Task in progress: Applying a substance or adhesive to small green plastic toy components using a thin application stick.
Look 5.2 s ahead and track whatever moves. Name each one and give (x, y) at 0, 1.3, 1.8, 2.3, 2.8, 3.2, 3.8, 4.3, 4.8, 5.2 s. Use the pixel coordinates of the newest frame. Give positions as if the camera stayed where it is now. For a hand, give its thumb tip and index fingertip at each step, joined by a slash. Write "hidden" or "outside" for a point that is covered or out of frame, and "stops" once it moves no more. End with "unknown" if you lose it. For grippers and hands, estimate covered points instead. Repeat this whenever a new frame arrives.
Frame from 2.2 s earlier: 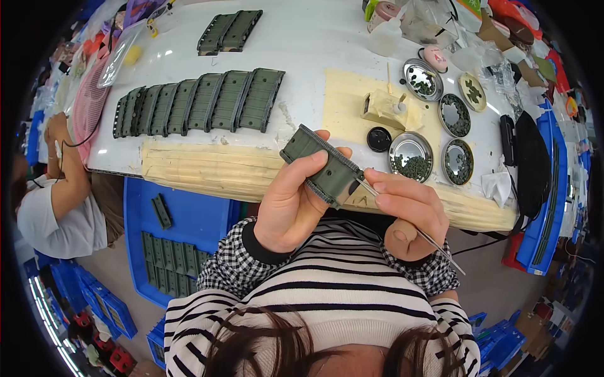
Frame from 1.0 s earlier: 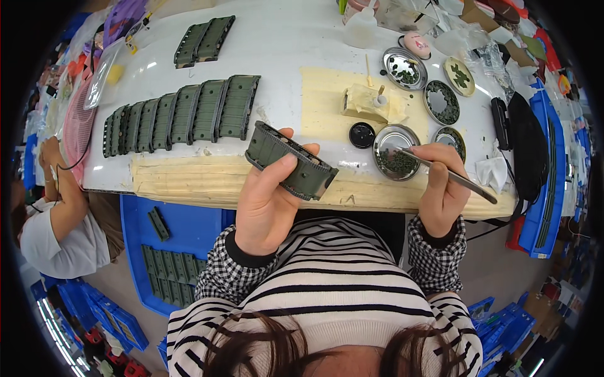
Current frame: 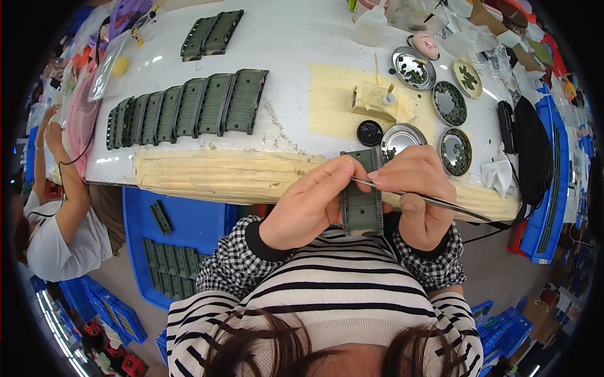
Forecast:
green camouflage toy tank hull: (361, 192) (343, 181) (328, 161) (323, 154) (321, 146) (322, 146) (324, 147) (325, 147) (328, 147) (331, 146)
metal tweezers: (420, 198) (435, 166) (419, 147) (419, 146) (408, 204) (406, 202) (404, 205) (399, 211) (397, 223) (424, 215)
left hand: (342, 160)/(362, 182) (327, 161)/(358, 151) (313, 166)/(313, 115) (305, 158)/(302, 112) (304, 147)/(302, 105) unknown
right hand: (387, 192)/(380, 181) (419, 156)/(401, 151) (395, 135)/(390, 131) (397, 135)/(389, 133) (383, 196)/(367, 181) (378, 192)/(365, 178) (374, 193)/(362, 179) (368, 200)/(360, 184) (357, 233)/(357, 194) (410, 228)/(395, 186)

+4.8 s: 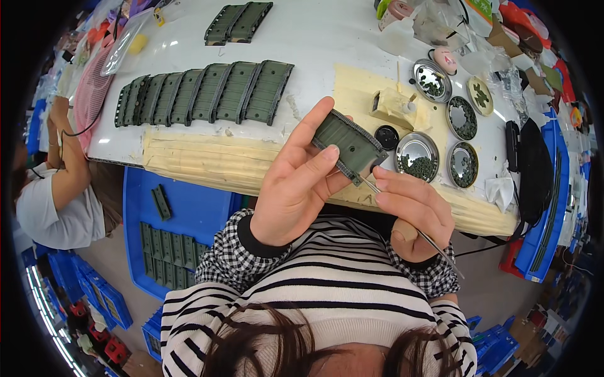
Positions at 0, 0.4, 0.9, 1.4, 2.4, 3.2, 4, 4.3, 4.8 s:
green camouflage toy tank hull: (350, 145) (353, 145) (363, 160) (366, 164) (327, 172) (323, 171) stops
metal tweezers: (412, 224) (440, 218) (410, 176) (411, 179) (473, 135) (469, 123) (486, 126) (492, 124) (478, 122)
right hand: (371, 232)/(377, 194) (426, 229)/(415, 189) (374, 167)/(380, 134) (374, 167)/(382, 139) (463, 130)/(463, 124) (457, 123)/(459, 122) (473, 118)/(477, 120) (480, 118)/(479, 113) (471, 119)/(471, 112)

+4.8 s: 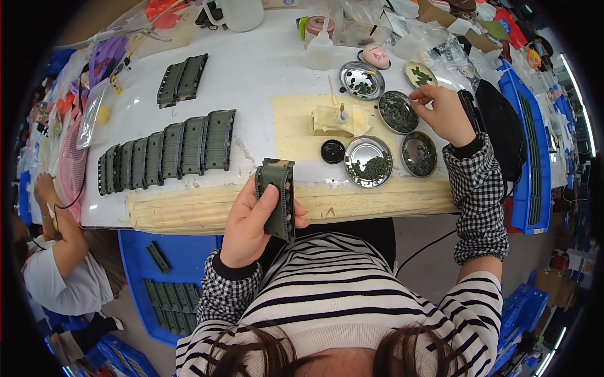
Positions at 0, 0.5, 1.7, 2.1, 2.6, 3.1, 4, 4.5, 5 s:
green camouflage toy tank hull: (277, 198) (284, 199) (306, 193) (310, 196) (316, 192) (317, 195) (307, 198) (293, 191) (285, 184)
metal tweezers: (426, 104) (415, 109) (376, 229) (381, 212) (373, 198) (368, 212) (439, 162) (367, 206) (374, 193)
left hand: (268, 187)/(285, 169) (276, 188)/(290, 171) (304, 179)/(317, 193) (315, 195)/(302, 154) (317, 203)/(270, 142) (317, 205)/(271, 144) (312, 201)/(317, 179) (301, 188)/(310, 193) (302, 192)/(300, 177)
right hand: (418, 104)/(416, 96) (399, 111)/(403, 106) (334, 200)/(325, 183) (344, 181)/(342, 166) (345, 163)/(340, 154) (351, 178)/(340, 160) (423, 158)/(424, 148) (322, 196)/(318, 181) (334, 192)/(329, 179)

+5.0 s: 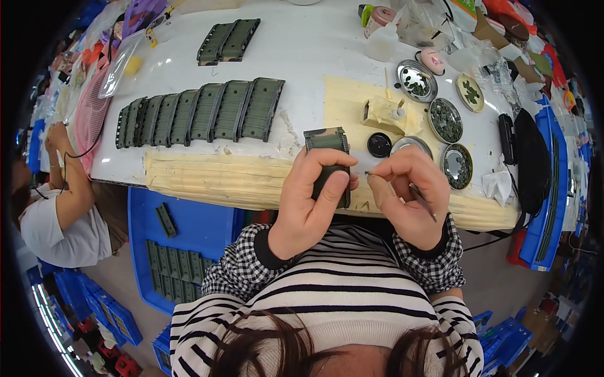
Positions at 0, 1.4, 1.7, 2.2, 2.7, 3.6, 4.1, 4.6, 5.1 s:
green camouflage toy tank hull: (328, 168) (355, 184) (356, 184) (340, 181) (341, 193) (345, 195) (344, 173) (356, 180) (356, 180)
metal tweezers: (418, 196) (385, 223) (389, 227) (448, 136) (473, 174) (448, 172) (439, 144) (440, 182) (441, 181)
thin glue applicator stick: (400, 104) (400, 104) (400, 104) (400, 104) (427, 130) (401, 146) (413, 108) (393, 157) (391, 156)
left hand: (345, 180)/(345, 163) (350, 202)/(353, 140) (351, 203)/(354, 141) (347, 180)/(350, 142) (329, 165)/(360, 145) (336, 171)/(365, 148) (346, 181)/(353, 132) (343, 195)/(368, 149) (338, 189)/(368, 148)
right hand: (377, 187)/(377, 172) (379, 182)/(372, 160) (376, 186)/(366, 163) (426, 115)/(423, 99) (439, 131)/(440, 120) (419, 139)/(409, 130) (424, 110)/(426, 105) (403, 150)/(399, 142) (406, 148)/(401, 140)

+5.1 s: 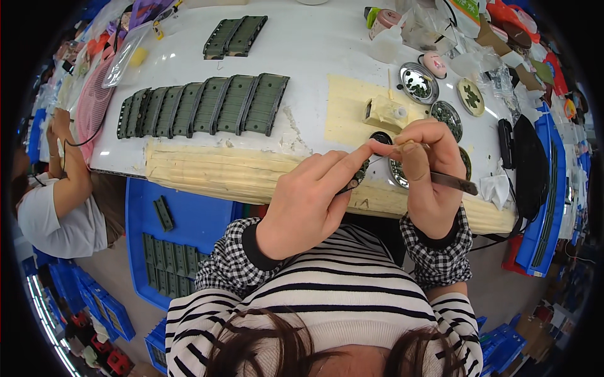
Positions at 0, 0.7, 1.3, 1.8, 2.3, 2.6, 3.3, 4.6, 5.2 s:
green camouflage toy tank hull: (356, 176) (339, 166) (131, 109) (126, 119) stops
green camouflage toy tank hull: (220, 38) (220, 38) (220, 38) (220, 38) (211, 31) (172, 51) (336, 187) (362, 192) (342, 180)
metal tweezers: (441, 178) (434, 132) (490, 194) (493, 205) (488, 221) (447, 195) (446, 184) (410, 220) (438, 171)
thin glue applicator stick: (392, 152) (404, 105) stops
left hand: (338, 186)/(368, 145) (340, 175)/(346, 135) (159, 108)/(135, 99) (172, 68)/(158, 65) (206, 23)/(197, 31) (145, 52)/(164, 40) (338, 176)/(347, 178) (355, 160)/(367, 180) (345, 172)/(329, 122)
right hand: (407, 145)/(402, 137) (417, 115)/(423, 96) (477, 161)/(472, 150) (480, 171)/(477, 163) (526, 234)/(472, 195) (424, 188)/(428, 170) (416, 178)/(418, 168) (375, 220)/(377, 187) (417, 158)/(408, 151)

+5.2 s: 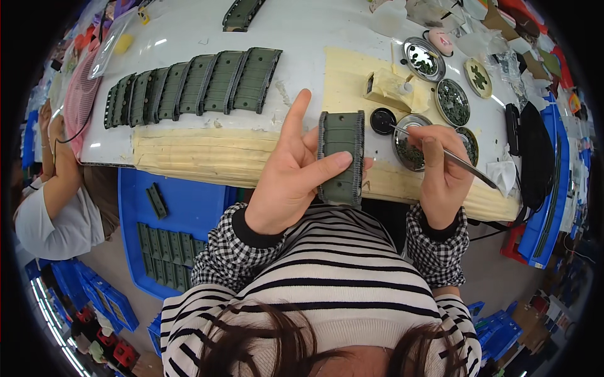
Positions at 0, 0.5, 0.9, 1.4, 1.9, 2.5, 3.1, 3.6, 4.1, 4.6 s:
green camouflage toy tank hull: (341, 160) (321, 151) (320, 150) (316, 144) (324, 144) (322, 146) (321, 147) (322, 146) (323, 149) (329, 146)
metal tweezers: (445, 154) (432, 143) (432, 142) (453, 189) (433, 195) (428, 193) (419, 203) (419, 207) (415, 222) (421, 224)
left hand: (343, 152)/(326, 97) (325, 145)/(337, 118) (319, 143)/(330, 115) (312, 134)/(318, 115) (319, 132)/(326, 114) (318, 135)/(325, 115) (318, 135)/(323, 120) (320, 134)/(322, 116) (318, 138)/(331, 118) (322, 136)/(340, 114)
right hand: (423, 138)/(413, 130) (406, 127)/(402, 119) (405, 127)/(401, 119) (434, 176)/(417, 166) (399, 182)/(388, 166) (392, 180)/(382, 165) (382, 188)/(380, 173) (379, 195)/(379, 174) (372, 213)/(373, 184) (375, 223)/(382, 187)

